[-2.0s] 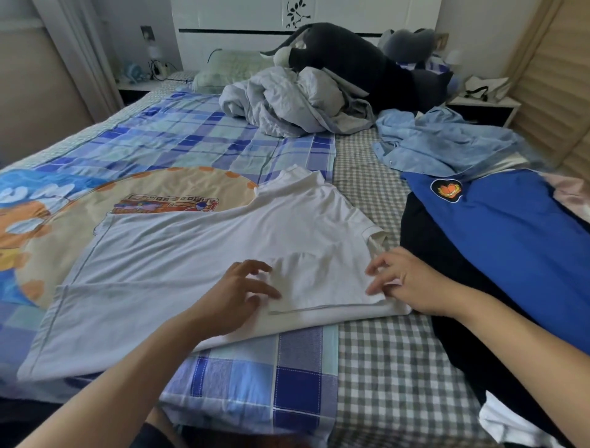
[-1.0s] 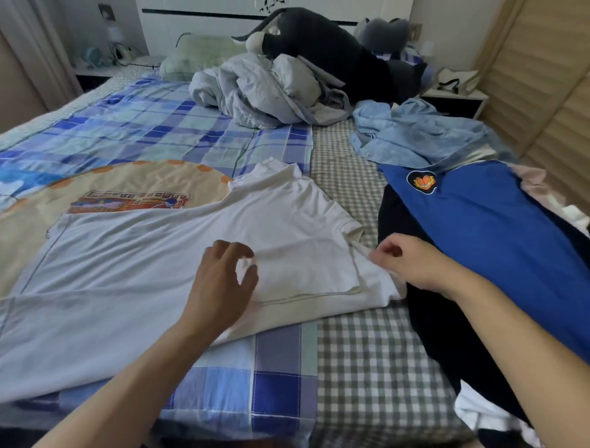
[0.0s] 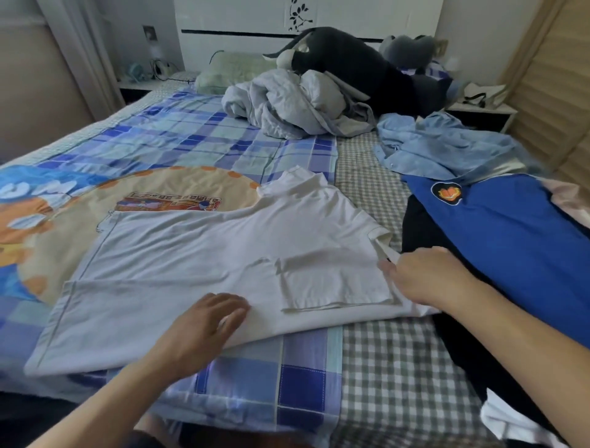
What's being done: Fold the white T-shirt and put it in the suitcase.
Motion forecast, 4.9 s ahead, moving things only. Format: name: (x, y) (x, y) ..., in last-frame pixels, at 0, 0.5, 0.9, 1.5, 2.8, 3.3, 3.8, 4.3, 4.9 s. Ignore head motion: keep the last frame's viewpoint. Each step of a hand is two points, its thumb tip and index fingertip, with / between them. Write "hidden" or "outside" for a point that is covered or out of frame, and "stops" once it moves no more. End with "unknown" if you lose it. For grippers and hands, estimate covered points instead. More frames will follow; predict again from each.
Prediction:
white T-shirt: (230, 259) (253, 255) (247, 255) (229, 267) (255, 292) (257, 295) (226, 283) (218, 252) (225, 259)
left hand: (241, 311)/(253, 307) (177, 219)/(176, 203) (164, 214)/(154, 218) (71, 226)/(71, 225) (52, 341)/(49, 356) (36, 340)/(32, 339) (9, 248)/(5, 243) (23, 166)/(29, 161) (36, 173)/(42, 175)
right hand: (391, 262)/(379, 255) (312, 179)/(317, 172) (294, 173)/(301, 170) (334, 155)/(334, 151) (309, 338)/(298, 301) (336, 350)/(325, 313) (347, 172)/(341, 176) (330, 128)/(322, 126) (326, 140)/(333, 145)

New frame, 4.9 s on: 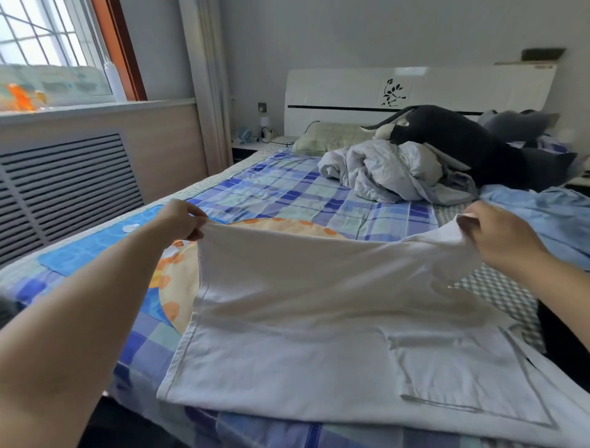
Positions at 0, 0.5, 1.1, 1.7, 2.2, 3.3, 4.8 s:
white T-shirt: (341, 323) (372, 375) (379, 385) (368, 372) (365, 363) (383, 393) (364, 373)
left hand: (200, 220)/(203, 223) (174, 378)/(175, 379) (159, 400)/(162, 392) (200, 323)/(202, 302) (217, 302)/(213, 284) outside (372, 421)/(369, 414)
right hand: (460, 219)/(468, 224) (486, 398)/(489, 394) outside (403, 306)/(398, 301) (415, 314)/(421, 314) outside (560, 341)/(560, 350)

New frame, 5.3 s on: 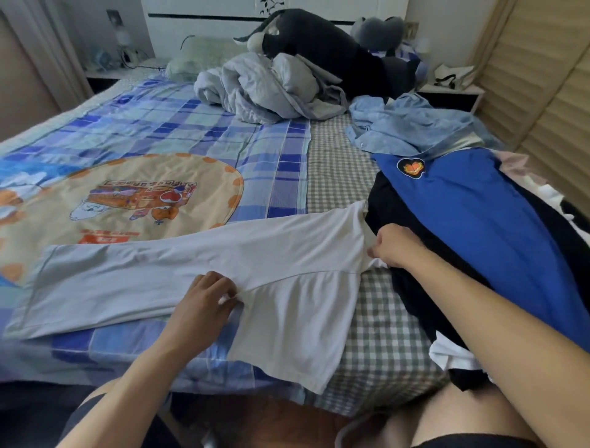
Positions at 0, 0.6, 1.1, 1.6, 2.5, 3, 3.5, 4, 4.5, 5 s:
white T-shirt: (221, 272) (240, 268) (248, 259) (239, 260) (239, 268) (228, 270) (214, 263) (199, 268) (208, 267) (225, 267)
left hand: (237, 299)/(232, 297) (122, 321)/(132, 313) (52, 341)/(66, 316) (13, 294)/(19, 289) (107, 299)/(94, 278) (247, 314)/(276, 293) (234, 267)/(229, 273) (240, 254)/(222, 230) (270, 253)/(261, 247) (133, 284)/(117, 269)
right hand: (373, 249)/(381, 251) (250, 312)/(251, 286) (218, 308)/(214, 297) (214, 301)/(227, 301) (250, 251)/(255, 230) (361, 292)/(330, 267) (329, 246)/(341, 256) (311, 213)/(320, 207) (285, 214)/(281, 197) (272, 241)/(281, 222)

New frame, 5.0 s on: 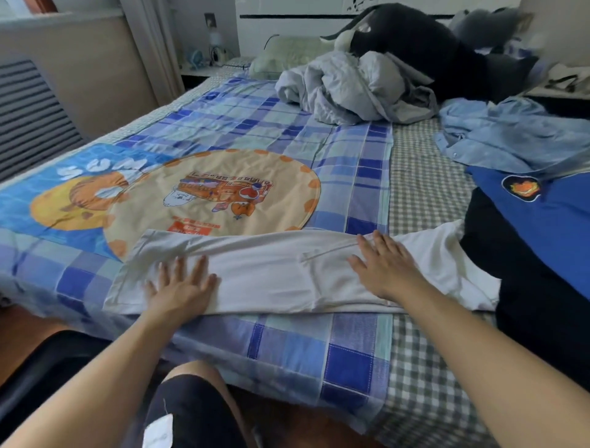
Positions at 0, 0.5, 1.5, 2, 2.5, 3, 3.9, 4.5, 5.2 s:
white T-shirt: (300, 272) (288, 275) (292, 287) (277, 282) (284, 282) (281, 285) (328, 281) (329, 279) (372, 290)
left hand: (214, 275)/(201, 258) (405, 301)/(400, 267) (301, 258)/(311, 262) (319, 261)/(312, 239) (333, 265)/(339, 225) (311, 261)/(305, 238) (322, 283)/(311, 264) (285, 261)/(283, 246) (333, 322)/(329, 339)
right hand: (353, 254)/(361, 233) (477, 305)/(469, 306) (340, 335)/(330, 284) (377, 243)/(380, 228) (390, 235)/(389, 233) (355, 256)/(357, 232) (326, 269)/(329, 243) (385, 263)/(400, 239) (404, 238)/(408, 218)

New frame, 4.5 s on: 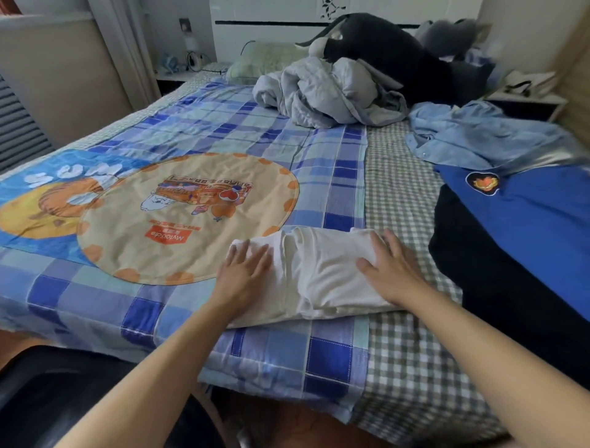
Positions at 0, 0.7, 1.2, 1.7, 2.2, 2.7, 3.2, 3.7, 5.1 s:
white T-shirt: (309, 274) (350, 283) (344, 283) (347, 280) (350, 272) (350, 271) (357, 269) (373, 308) (380, 272)
left hand: (265, 259)/(263, 245) (312, 314)/(309, 329) (339, 201)/(327, 214) (342, 199)/(330, 207) (310, 255)/(303, 265) (294, 297)/(283, 294) (322, 305)/(307, 264) (342, 368)/(352, 318) (365, 228)/(370, 216)
right hand: (361, 256)/(374, 233) (377, 232)/(381, 214) (403, 218)/(408, 217) (412, 212)/(412, 208) (375, 275)/(377, 275) (384, 278)/(384, 267) (396, 334)/(369, 313) (446, 352)/(425, 380) (410, 230)/(402, 241)

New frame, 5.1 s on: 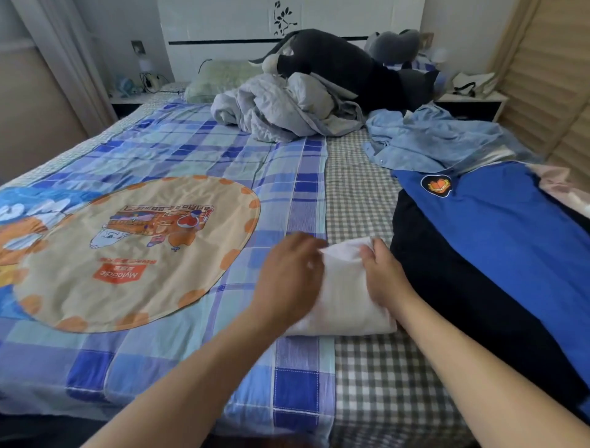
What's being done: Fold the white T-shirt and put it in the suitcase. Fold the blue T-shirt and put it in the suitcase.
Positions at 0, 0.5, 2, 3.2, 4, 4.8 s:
white T-shirt: (339, 291) (328, 296) outside outside outside hidden
left hand: (316, 250)/(321, 236) (320, 272)/(315, 253) outside outside outside (386, 382)/(382, 356)
right hand: (366, 244)/(360, 254) (346, 268)/(355, 252) outside outside outside (564, 405)/(580, 329)

